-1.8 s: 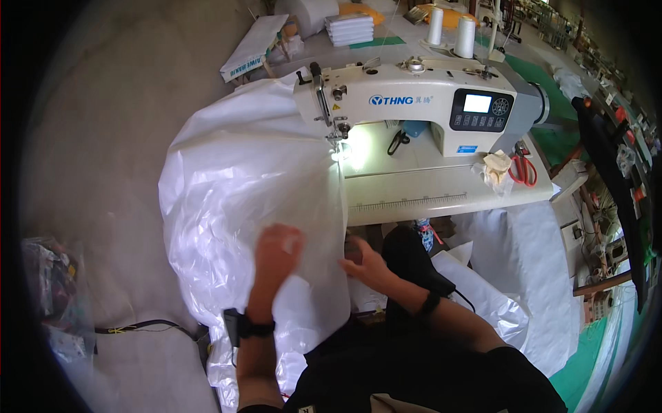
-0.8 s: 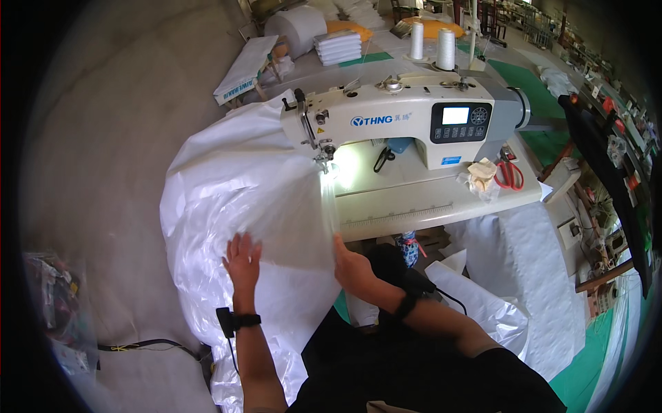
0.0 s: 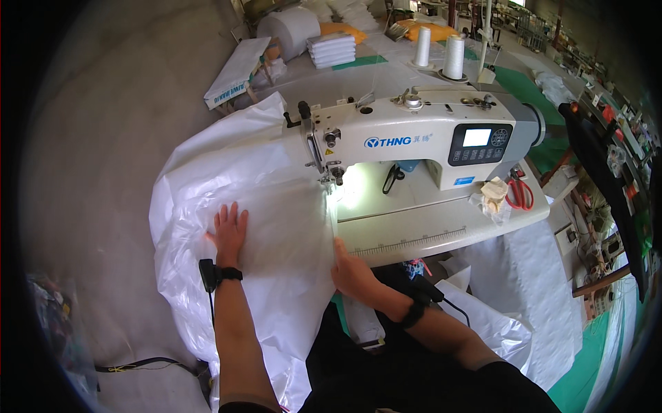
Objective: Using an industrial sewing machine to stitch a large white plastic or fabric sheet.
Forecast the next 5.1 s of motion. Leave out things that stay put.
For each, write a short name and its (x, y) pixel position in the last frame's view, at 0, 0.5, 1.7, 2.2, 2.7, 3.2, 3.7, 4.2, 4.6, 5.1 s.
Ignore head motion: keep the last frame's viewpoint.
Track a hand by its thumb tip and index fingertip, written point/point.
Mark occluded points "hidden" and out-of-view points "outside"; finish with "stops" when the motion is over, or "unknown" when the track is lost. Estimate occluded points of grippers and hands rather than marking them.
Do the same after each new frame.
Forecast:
large translucent white plastic sheet: (264, 229) (264, 239) (272, 288) (262, 278) (281, 278) (291, 307) (278, 279) (260, 254) (256, 241) (244, 217)
left hand: (247, 215)/(235, 205) (309, 278)/(305, 272) (199, 400)/(197, 400) (284, 313)/(278, 309) (361, 374)/(354, 372) (422, 380)/(415, 379) (286, 366)/(284, 361) (203, 353)/(195, 342) (204, 307)/(197, 298) (219, 264)/(201, 249)
right hand: (337, 266)/(341, 240) (350, 287)/(352, 259) (412, 313)/(413, 311) (381, 337)/(378, 334) (392, 340)/(381, 333) (404, 348)/(387, 345) (412, 348)/(403, 335) (360, 346)/(351, 334) (358, 317)/(349, 302) (347, 278)/(344, 263)

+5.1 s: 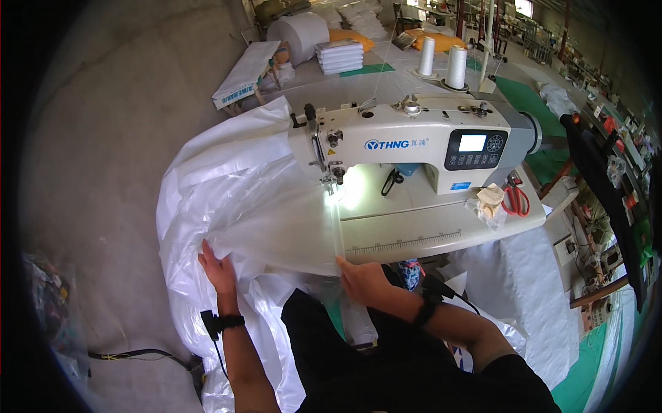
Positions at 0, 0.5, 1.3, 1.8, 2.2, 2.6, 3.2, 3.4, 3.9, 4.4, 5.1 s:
large translucent white plastic sheet: (248, 212) (241, 201) (243, 209) (240, 209) (240, 208) (240, 207) (241, 211) (242, 211) (240, 206) (229, 210) (258, 255)
left hand: (221, 257)/(204, 240) (224, 232)/(213, 212) (292, 244)/(304, 228) (322, 203)/(321, 202) (328, 215)/(330, 207) (327, 209)/(325, 206) (321, 218)/(329, 207) (322, 217)/(329, 206) (317, 204)/(324, 194) (260, 223)/(252, 214) (328, 280)/(329, 271)
right hand: (344, 275)/(343, 260) (340, 237)/(338, 220) (354, 220)/(341, 213) (338, 221)/(339, 220) (337, 213)/(340, 213) (336, 208)/(342, 211) (346, 209)/(342, 205) (350, 214)/(340, 205) (345, 206)/(342, 204) (347, 224)/(338, 221) (376, 333)/(366, 324)

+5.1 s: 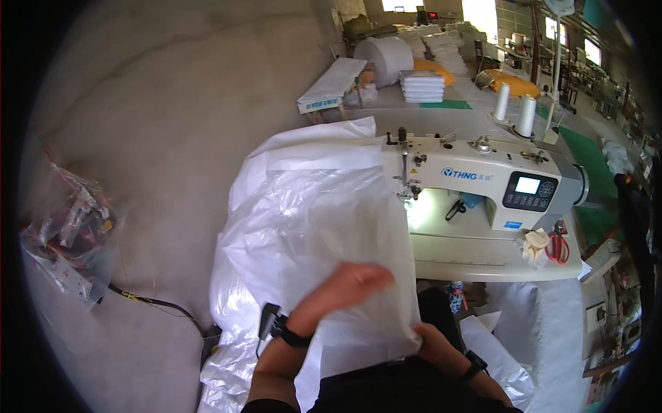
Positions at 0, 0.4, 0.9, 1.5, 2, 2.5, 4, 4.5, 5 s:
large translucent white plastic sheet: (321, 248) (333, 252) (310, 262) (290, 279) (311, 280) (314, 279) (332, 267) (324, 265) (325, 259)
left hand: (381, 280)/(383, 274) (324, 220)/(311, 209) (261, 251)/(261, 246) (252, 374)/(253, 369) (299, 325)/(298, 317) (384, 324)/(376, 321) (353, 285)/(352, 276) (386, 305)/(385, 303) (321, 256)/(316, 241)
right hand: (406, 342)/(400, 331) (438, 326)/(429, 324) (342, 319)/(335, 322) (328, 316)/(323, 322) (341, 353)/(335, 346) (383, 327)/(376, 323) (401, 283)/(392, 292) (396, 268)/(403, 258) (391, 268)/(395, 254)

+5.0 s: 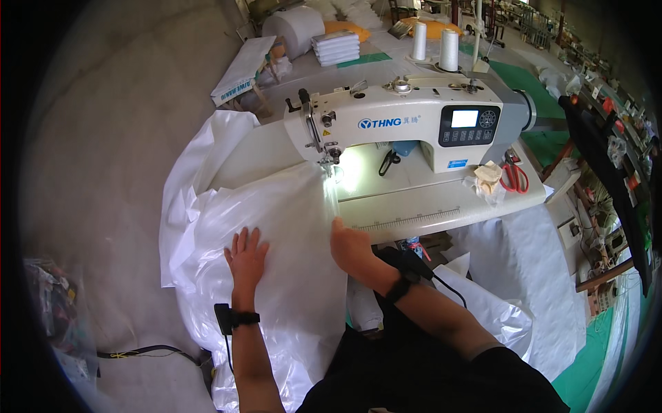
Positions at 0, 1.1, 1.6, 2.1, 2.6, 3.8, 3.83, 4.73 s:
large translucent white plastic sheet: (269, 248) (266, 235) (268, 248) (263, 256) (264, 242) (252, 237) stops
left hand: (266, 245)/(256, 231) (288, 229)/(278, 215) (285, 241)/(283, 236) (316, 279)/(310, 271) (329, 274)/(326, 273) (258, 246)/(250, 233) (263, 246)/(256, 234) (243, 320)/(237, 315)
right hand: (339, 239)/(340, 223) (329, 299)/(327, 300) (349, 305)/(356, 299) (342, 281)/(330, 284) (345, 271)/(344, 265) (329, 240)/(331, 223) (331, 238)/(333, 222) (336, 246)/(334, 228)

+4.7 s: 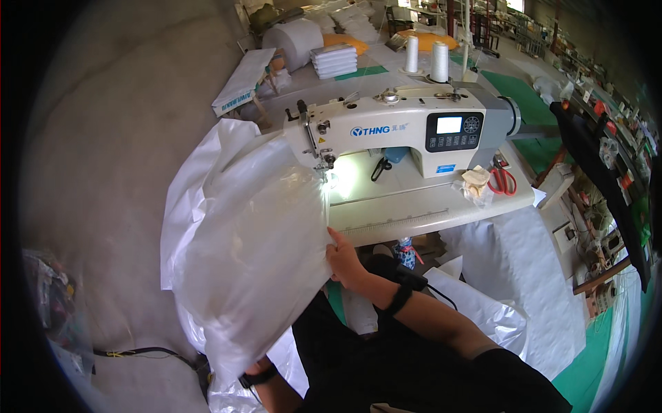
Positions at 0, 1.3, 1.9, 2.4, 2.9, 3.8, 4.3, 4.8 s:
large translucent white plastic sheet: (253, 243) (261, 237) (277, 243) (268, 245) (273, 248) (277, 248) (275, 241) (266, 250)
left hand: (240, 320)/(235, 315) (243, 249)/(235, 237) (248, 221)/(244, 219) (283, 267)/(283, 267) (272, 263)/(276, 270) (226, 242)/(218, 232) (228, 238)/(220, 232) (343, 303)/(341, 302)
right hand: (330, 248)/(329, 231) (322, 268)/(325, 268) (360, 303)/(358, 311) (355, 303)/(348, 310) (368, 275)/(372, 260) (366, 306)/(370, 312) (347, 295)/(340, 293) (352, 294)/(344, 296)

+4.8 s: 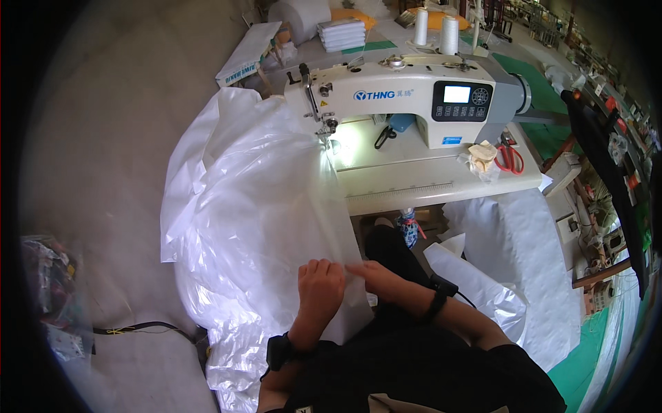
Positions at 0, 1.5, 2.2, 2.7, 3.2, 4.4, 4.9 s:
large translucent white plastic sheet: (264, 217) (264, 192) (265, 200) (262, 203) (267, 202) (278, 195) (273, 200)
left hand: (341, 273)/(338, 272) (240, 175)/(233, 171) (309, 253)/(306, 252) (297, 243)/(302, 249) (275, 262)/(274, 260) (329, 273)/(321, 253) (364, 251)/(363, 242)
right hand: (351, 264)/(343, 266) (331, 179)/(337, 160) (367, 236)/(361, 238) (332, 225)/(330, 225) (358, 208)/(354, 210) (379, 235)/(376, 223) (366, 249)/(360, 234)

